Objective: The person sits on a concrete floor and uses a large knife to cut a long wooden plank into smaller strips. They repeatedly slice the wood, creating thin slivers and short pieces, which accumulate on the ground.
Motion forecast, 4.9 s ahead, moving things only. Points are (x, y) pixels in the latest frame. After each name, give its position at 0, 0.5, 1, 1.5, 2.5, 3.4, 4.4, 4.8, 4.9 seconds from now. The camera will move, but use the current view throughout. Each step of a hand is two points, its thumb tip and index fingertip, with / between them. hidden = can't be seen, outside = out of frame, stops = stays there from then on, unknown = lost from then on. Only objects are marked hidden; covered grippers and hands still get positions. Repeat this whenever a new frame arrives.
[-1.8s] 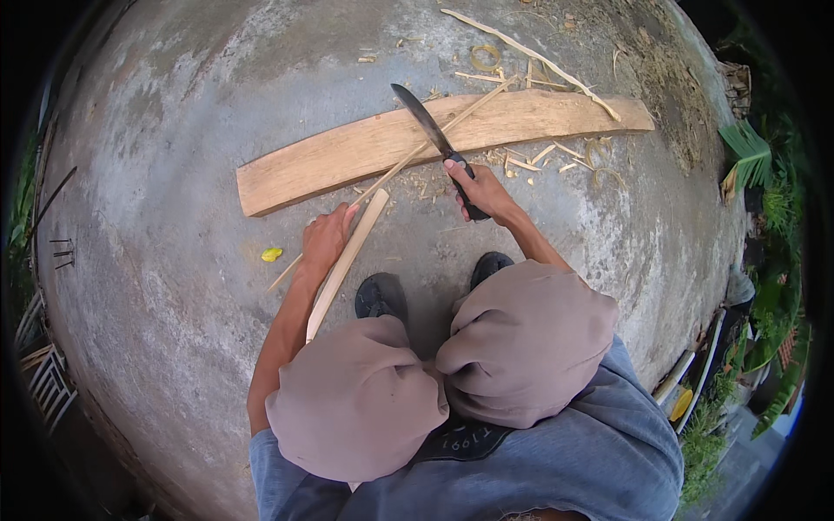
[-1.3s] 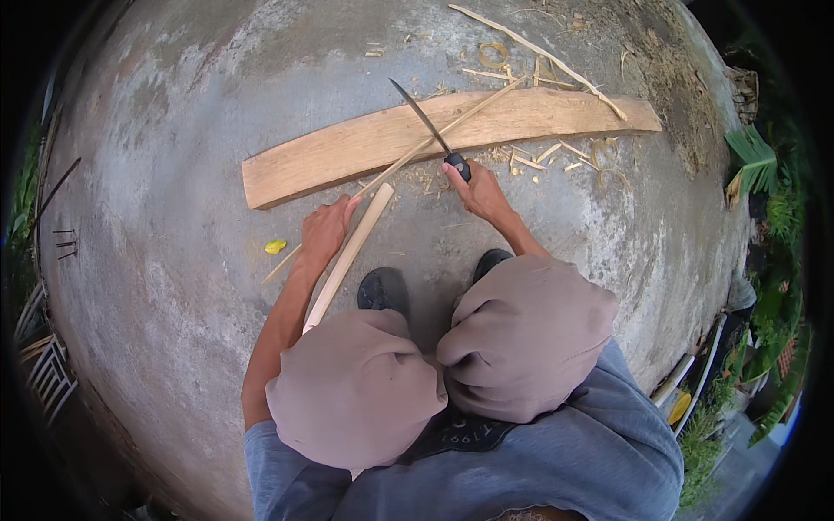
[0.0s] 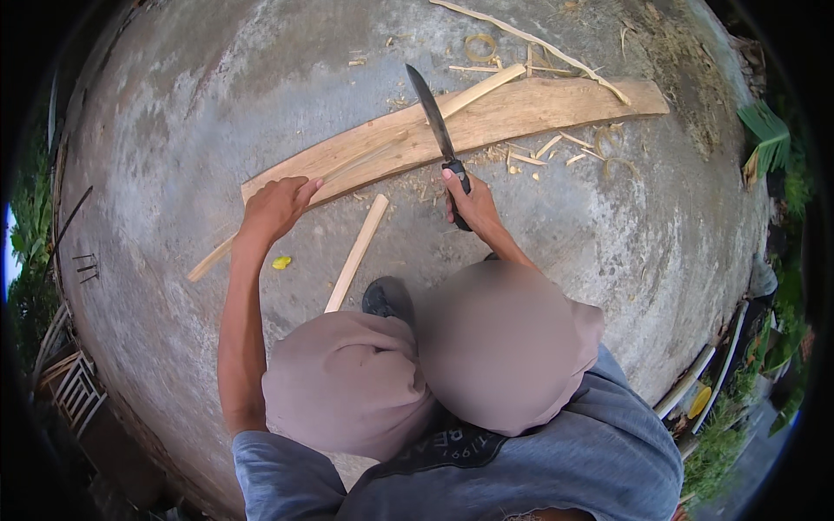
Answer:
large black-handled knife: (444, 145) (499, 154) (490, 164) (497, 139) (437, 150) (442, 116) (451, 113) (437, 119) (426, 137)
long tan bamboo strip: (341, 169) (301, 270) stops
short flat bamboo piece: hidden (467, 83) (473, 82) (377, 91) (386, 195) (376, 190) stops
left hand: (317, 182)/(299, 199) (307, 222)/(300, 218) (435, 95)/(428, 92) (410, 115)/(403, 112) (388, 202)/(374, 207) (379, 198)/(366, 198) stops
right hand: (446, 171)/(449, 192) (493, 177)/(486, 197) (488, 185)/(476, 207) (465, 168)/(471, 172) (447, 181)/(462, 184) (442, 160)/(453, 156) (441, 168)/(450, 162) (430, 168)/(444, 167) (432, 179)/(451, 176)

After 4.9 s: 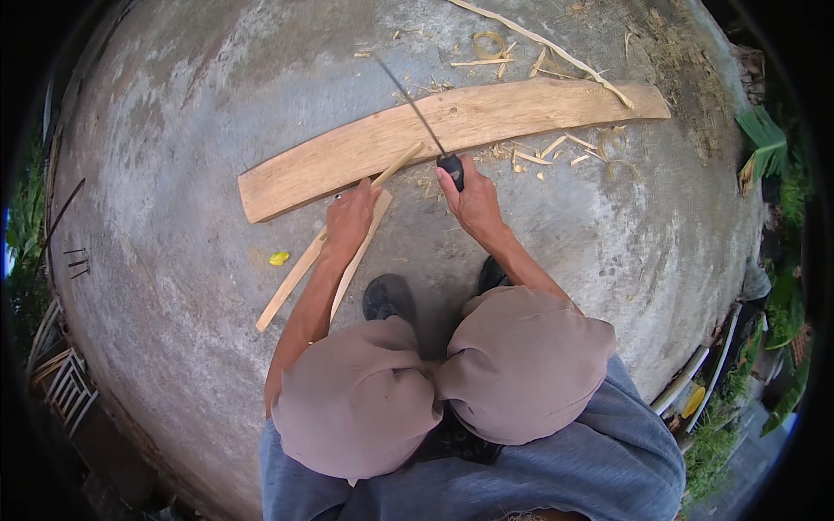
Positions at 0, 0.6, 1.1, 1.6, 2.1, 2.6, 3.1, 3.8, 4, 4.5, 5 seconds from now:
large black-handled knife: (430, 133) (434, 148) (444, 155) (444, 155) (444, 155) (444, 155) (444, 155) (443, 155) (442, 152) (443, 175) (441, 136)
long pale bamboo strip: (349, 272) (349, 272) (349, 272) (356, 263) (335, 258) (337, 255) (347, 255) (342, 262) stops
short flat bamboo piece: (378, 184) (375, 185) (405, 195) (398, 200) (408, 208) (431, 237) (448, 230) (363, 165) (318, 142) (325, 146) (347, 128)
left hand: (378, 191)/(365, 192) (382, 197)/(369, 198) (381, 232)/(361, 214) (384, 232)/(382, 232) (400, 207)/(378, 226) (425, 226)/(394, 244) (421, 225)/(398, 226) (351, 160)/(359, 146) (303, 139)/(310, 123) (322, 134)/(316, 127) (353, 122)/(351, 111)
right hand: (436, 175)/(455, 173) (447, 181)/(464, 180) (433, 218)/(446, 217) (424, 228)/(434, 230) (422, 242)/(425, 250) (435, 213)/(426, 241) (456, 199)/(436, 237) (442, 189)/(450, 171) (462, 188)/(472, 159) (449, 205)/(452, 207) (435, 177)/(436, 161)

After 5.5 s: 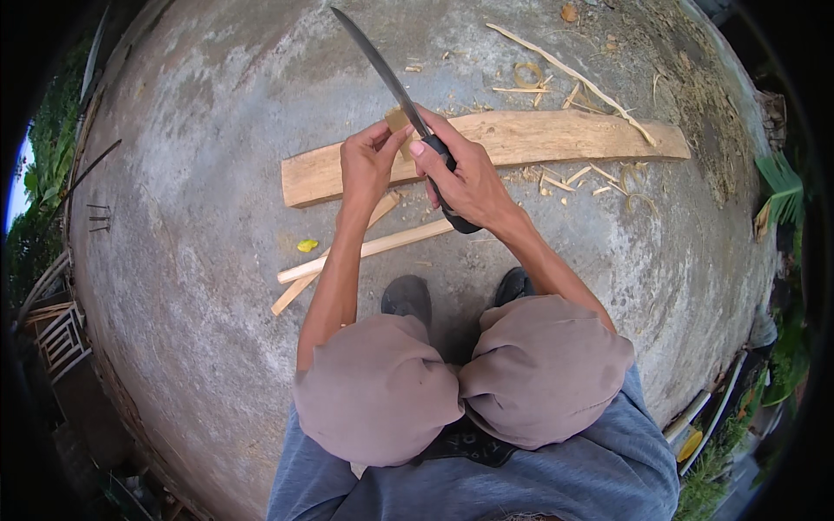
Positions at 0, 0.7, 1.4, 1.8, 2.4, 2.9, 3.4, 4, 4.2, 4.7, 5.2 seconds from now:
large black-handled knife: (417, 120) (417, 122) (421, 127) (432, 109) (408, 114) (475, 121) (447, 113) (460, 181) (464, 163) (463, 190) (390, 197)
short flat bamboo piece: (400, 132) (401, 132) (408, 129) (404, 116) (403, 115) (459, 126) (437, 136) (439, 127) (419, 130) (394, 166) (384, 178)
thin bamboo sliver: hidden hidden hidden hidden hidden hidden hidden (462, 118) (542, 115) stops
left hand: (409, 130)/(408, 124) (408, 130)/(407, 123) (411, 152)/(399, 133) (367, 213)/(363, 211) (346, 138)/(346, 131) (459, 113)/(454, 106) (430, 110)/(426, 110) (426, 97)/(421, 94) (401, 100)/(395, 97) (356, 160)/(355, 153) (353, 176)/(353, 171)
right hand: (417, 145)/(413, 111) (416, 143)/(410, 111) (423, 154)/(433, 112) (430, 134)/(440, 94) (411, 147)/(423, 99) (473, 159)/(483, 111) (455, 149)/(465, 98) (462, 207)/(471, 179) (476, 193)/(487, 171) (459, 204)/(464, 216) (408, 223)/(418, 224)

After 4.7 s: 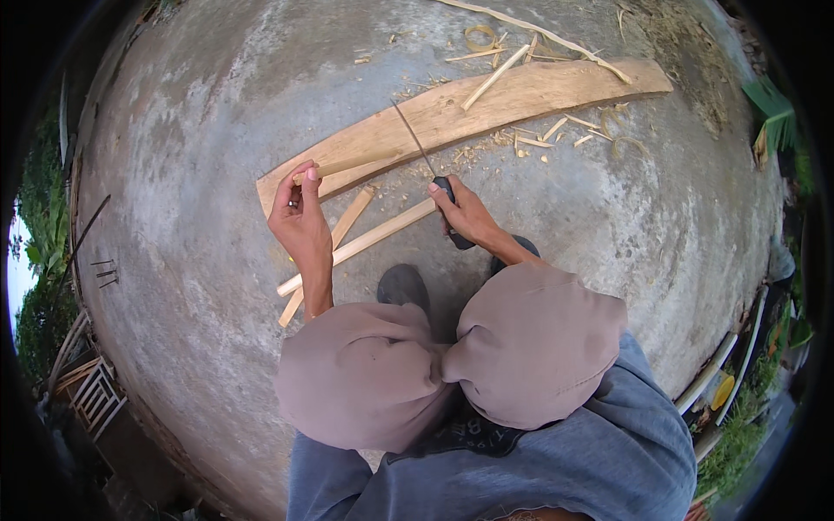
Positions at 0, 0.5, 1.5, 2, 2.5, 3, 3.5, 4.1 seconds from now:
large black-handled knife: (431, 169) (356, 195) (370, 191) (393, 177) (351, 201) (367, 189) (410, 175) (368, 196)
short flat bamboo piece: (348, 164) (341, 178) (351, 178) (350, 179) (345, 188) (347, 187) (344, 184) (355, 185)
left hand: (309, 169)/(308, 161) (309, 185)/(310, 179) (312, 193)/(315, 186) (314, 200)/(316, 194) (308, 203)/(310, 197) (312, 200)/(313, 194) (312, 196)/(313, 190) (322, 206)/(323, 200)
right hand: (429, 185)/(440, 194) (377, 216)/(391, 213) (384, 216)/(400, 218) (400, 203)/(419, 205) (379, 212)/(401, 214) (386, 208)/(411, 211) (409, 191)/(427, 199) (393, 209)/(413, 212)

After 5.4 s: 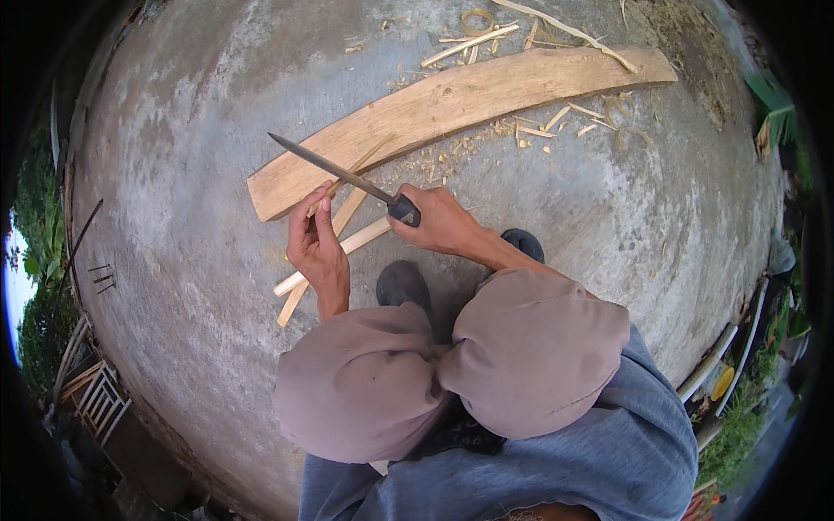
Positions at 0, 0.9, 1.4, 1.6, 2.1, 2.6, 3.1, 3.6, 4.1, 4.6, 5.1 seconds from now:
large black-handled knife: (362, 184) (374, 183) (420, 151) (410, 132) (429, 165) (409, 173) (417, 167) (413, 160) (372, 158) (375, 144) (345, 172)
short flat bamboo piece: (352, 172) (359, 173) (349, 169) (346, 184) (397, 151) (377, 158) (334, 171) (337, 144) (355, 146) (351, 139) (345, 146)
left hand: (325, 198)/(322, 186) (333, 202)/(330, 200) (320, 188)/(315, 186) (295, 151)/(281, 148) (383, 195)/(375, 184) (369, 214)/(378, 210) (307, 195)/(308, 184) (281, 154)/(301, 160) (303, 158)/(323, 176) (299, 154)/(318, 173) (294, 162)/(316, 179)
right hand: (401, 213)/(413, 205) (407, 215)/(417, 210) (428, 178)/(440, 171) (410, 173)/(425, 156) (403, 186)/(405, 189) (392, 204)/(393, 203) (412, 200)/(430, 196) (410, 179)/(424, 187) (373, 187)/(382, 188) (377, 178)/(387, 176) (372, 194)/(388, 195)

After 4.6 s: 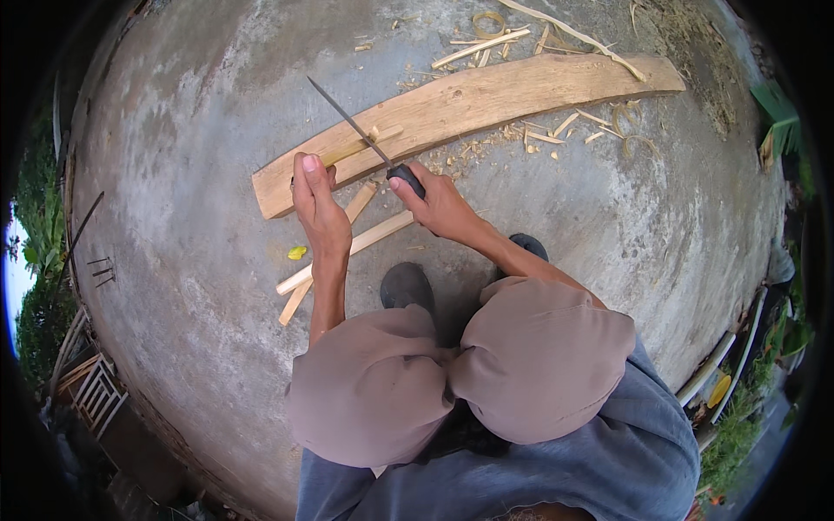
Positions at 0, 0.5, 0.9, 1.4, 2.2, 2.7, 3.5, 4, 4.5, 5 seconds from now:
large black-handled knife: (379, 152) (348, 180) (354, 183) (414, 158) (378, 162) (373, 166) (417, 158) (353, 178) (390, 163) (435, 152)
left hand: (303, 163)/(322, 181) (298, 170)/(320, 187) (296, 168)/(318, 186) (298, 169)/(317, 185) (276, 148)/(301, 153) (290, 156)/(312, 167) (287, 156)/(309, 167) (311, 166)/(318, 174) (320, 155)/(320, 164) (327, 147)/(329, 154)
right hand: (381, 187)/(391, 185) (376, 203)/(391, 204) (388, 200)/(402, 199) (414, 171)/(423, 186) (390, 189)/(407, 191) (386, 189)/(405, 198) (408, 180)/(424, 192) (372, 211)/(389, 203) (405, 186)/(425, 197) (427, 169)/(438, 189)

